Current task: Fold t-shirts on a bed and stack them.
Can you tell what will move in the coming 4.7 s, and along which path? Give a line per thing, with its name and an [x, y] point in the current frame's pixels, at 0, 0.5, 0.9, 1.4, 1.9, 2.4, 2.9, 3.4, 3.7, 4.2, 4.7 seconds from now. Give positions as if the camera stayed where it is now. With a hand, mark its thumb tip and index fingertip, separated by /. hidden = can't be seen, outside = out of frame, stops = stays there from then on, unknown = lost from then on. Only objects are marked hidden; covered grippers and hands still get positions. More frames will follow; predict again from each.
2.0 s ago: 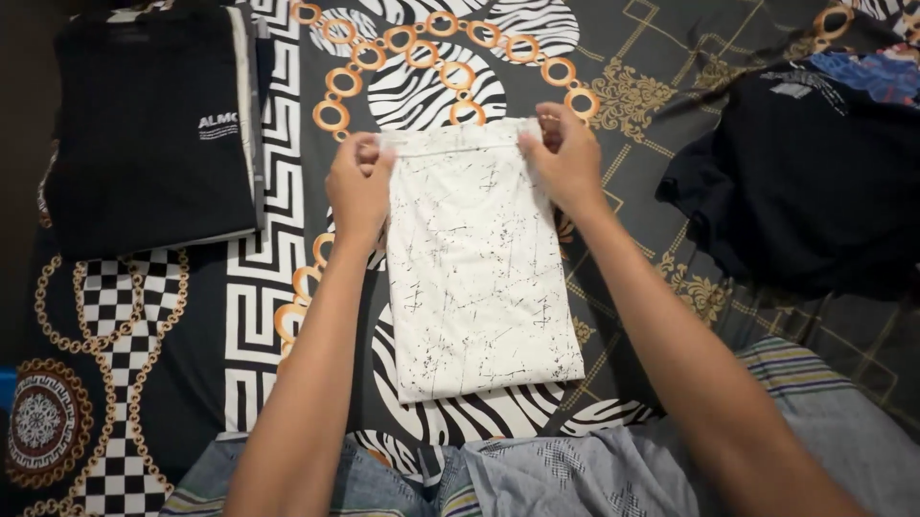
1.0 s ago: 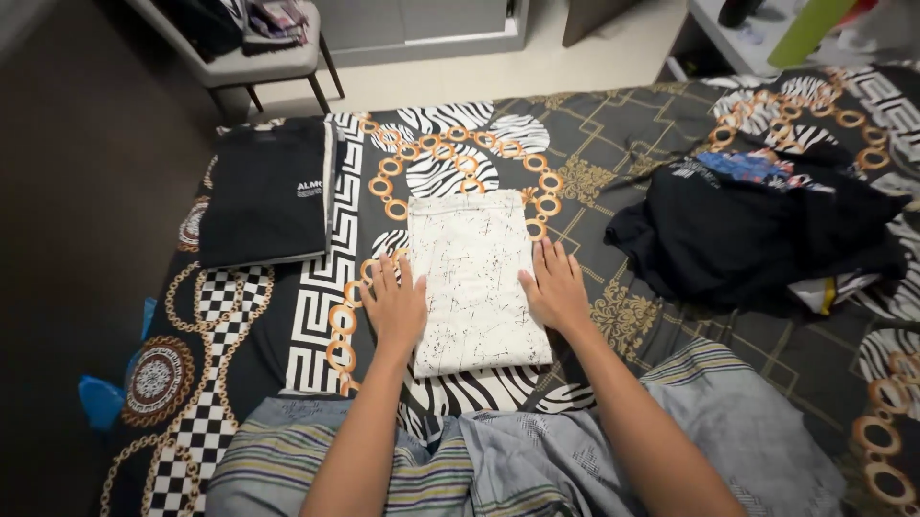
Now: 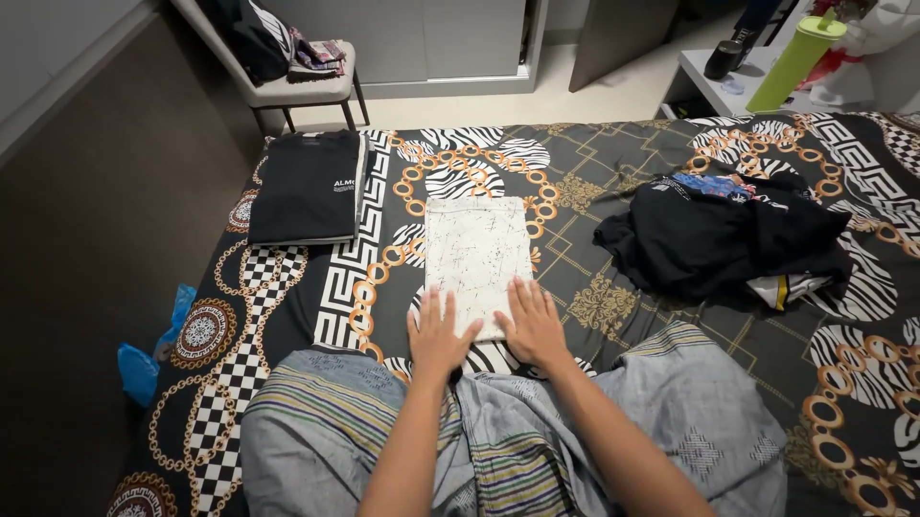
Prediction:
left hand: [480, 322]/[447, 292] [450, 347]/[423, 301] [475, 350]/[478, 302] [468, 336]/[477, 304] [455, 345]/[467, 310] [447, 343]/[449, 310] [444, 351]/[439, 318] [451, 267]/[450, 263] [461, 250]/[456, 225] [455, 224]/[436, 206] [465, 230]/[465, 207]
right hand: [498, 314]/[514, 281] [517, 313]/[533, 286] [482, 343]/[481, 303] [503, 335]/[484, 309] [530, 347]/[504, 308] [539, 335]/[522, 316] [516, 355]/[517, 314] [470, 288]/[474, 253] [462, 259]/[461, 225] [478, 220]/[492, 196] [462, 224]/[463, 202]

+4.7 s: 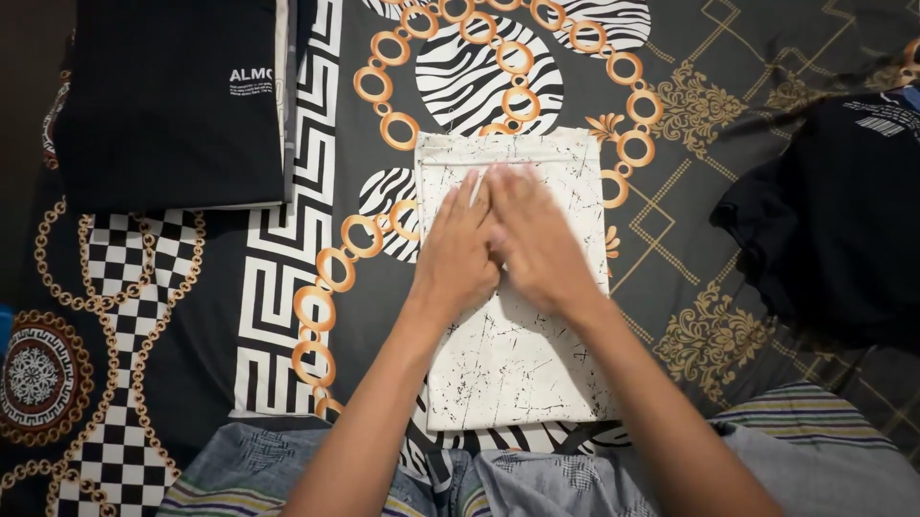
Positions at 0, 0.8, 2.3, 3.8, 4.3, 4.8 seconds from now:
left hand: [500, 228]/[502, 178] [431, 188]/[396, 145] [469, 427]/[431, 349] [469, 161]/[441, 114] [394, 227]/[374, 186] [511, 229]/[514, 175]
right hand: [497, 229]/[499, 172] [584, 177]/[616, 135] [620, 376]/[668, 342] [570, 178]/[608, 129] [665, 250]/[703, 205] [517, 235]/[523, 180]

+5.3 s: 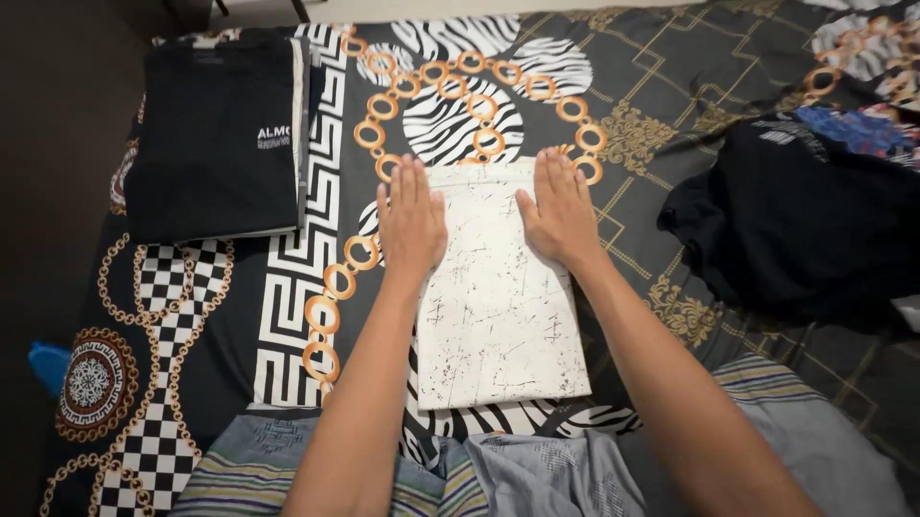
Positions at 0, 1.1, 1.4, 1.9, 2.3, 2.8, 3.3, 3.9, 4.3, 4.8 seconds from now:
white speckled Puncak Bogor t-shirt: [494, 279] [494, 279] [494, 279] [494, 279] [494, 279] [482, 270] [485, 294] [501, 137] [482, 260] [481, 256]
left hand: [438, 193]/[415, 159] [458, 284]/[428, 247] [440, 307]/[404, 276] [502, 376]/[487, 333] [492, 429]/[461, 347] [446, 386]/[432, 354] outside [374, 146]/[404, 102] [380, 386]/[415, 363] [442, 369]/[418, 371]
right hand: [520, 194]/[545, 155] [521, 285]/[554, 240] [564, 301]/[593, 259] [512, 376]/[528, 329] [523, 389]/[551, 339] [469, 353]/[485, 351] [576, 296]/[556, 298] [772, 16]/[718, 58] [566, 355]/[557, 374] [565, 348]/[572, 357]

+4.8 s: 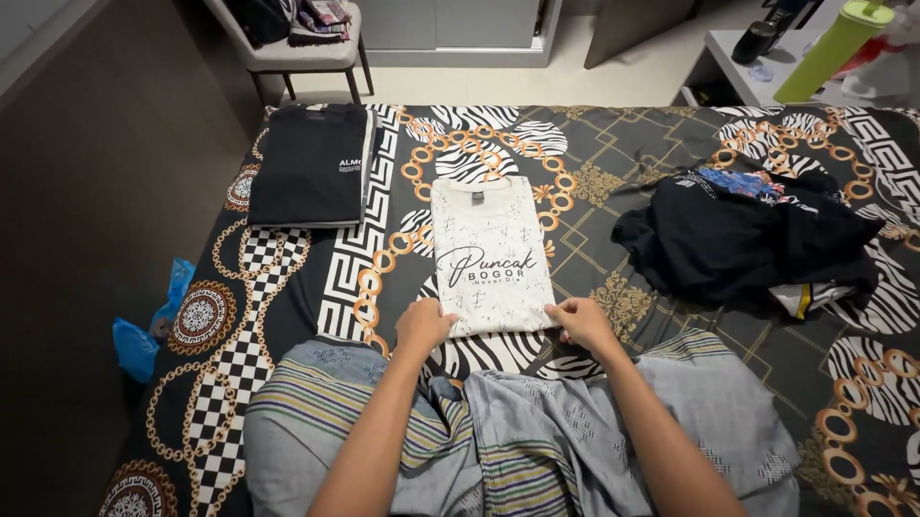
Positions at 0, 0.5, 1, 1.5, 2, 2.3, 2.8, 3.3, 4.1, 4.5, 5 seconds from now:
left hand: [456, 317]/[437, 320] [450, 324]/[429, 330] [445, 333]/[429, 334] [443, 341]/[417, 337] [459, 302]/[447, 276] [500, 314]/[483, 277] [493, 270]/[488, 244] [476, 212]/[457, 189] [453, 191]/[438, 175] stops
right hand: [547, 307]/[553, 320] [550, 320]/[558, 326] [552, 319]/[563, 326] [554, 328]/[564, 330] [535, 303]/[550, 278] [509, 300]/[522, 269] [497, 266]/[506, 241] [490, 207]/[508, 187] [545, 185]/[548, 179] [551, 172]/[550, 168] [540, 176]/[540, 169]

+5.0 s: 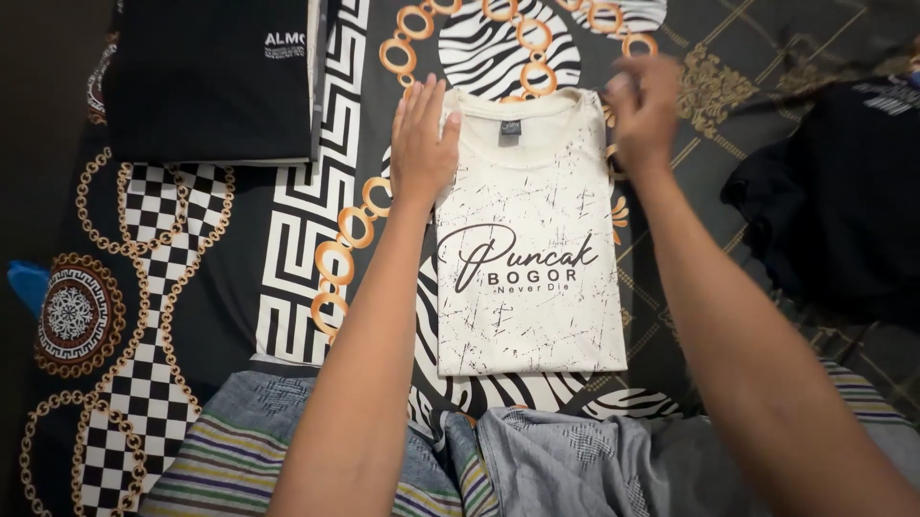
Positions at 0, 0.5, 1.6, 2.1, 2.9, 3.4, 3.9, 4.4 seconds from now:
left hand: [454, 114]/[438, 81] [446, 117]/[437, 88] [473, 292]/[443, 245] [530, 353]/[512, 301] [531, 377]/[549, 343] [533, 383]/[532, 336] [538, 314]/[524, 269] [506, 184]/[477, 134]
right hand: [620, 85]/[621, 69] [578, 97]/[591, 66] [640, 263]/[680, 225] [548, 361]/[578, 302] [563, 414]/[579, 392] [575, 407]/[579, 404] [543, 304]/[556, 251] [532, 163]/[567, 113]

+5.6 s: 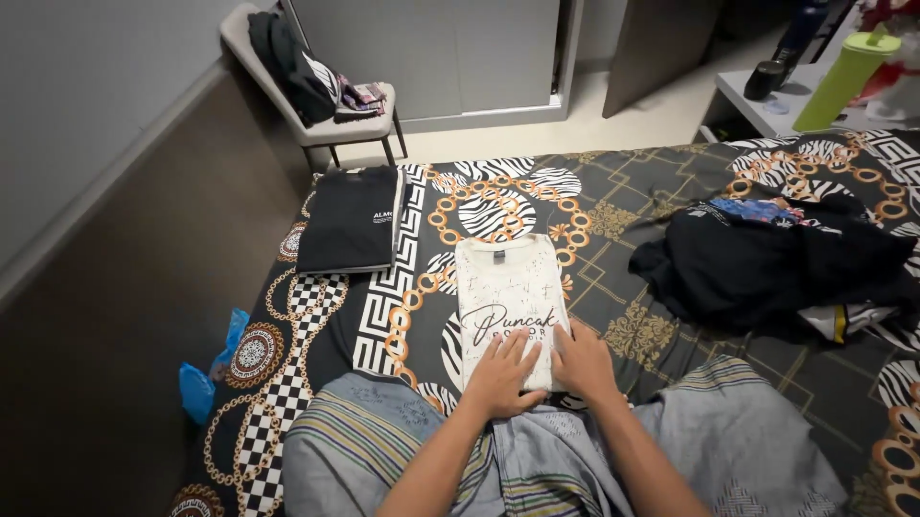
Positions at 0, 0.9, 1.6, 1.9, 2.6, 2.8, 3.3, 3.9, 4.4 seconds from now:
white speckled Puncak Bogor t-shirt: [512, 309] [506, 304] [469, 224] [379, 155] [336, 197] [334, 196] [319, 212] stops
left hand: [543, 388]/[537, 341] [521, 336]/[525, 319] [412, 246]/[396, 254] [317, 201]/[315, 205] [302, 245]/[288, 258] [304, 249]/[297, 260] [369, 280]/[348, 281] [478, 367]/[457, 319] [473, 364]/[453, 326]
right hand: [551, 353]/[555, 324] [540, 315]/[512, 317] [442, 196]/[404, 196] [407, 173]/[367, 173] [356, 196]/[377, 183] [374, 206]/[390, 200] [453, 319]/[453, 321] [698, 274]/[732, 275] [690, 266]/[700, 271]

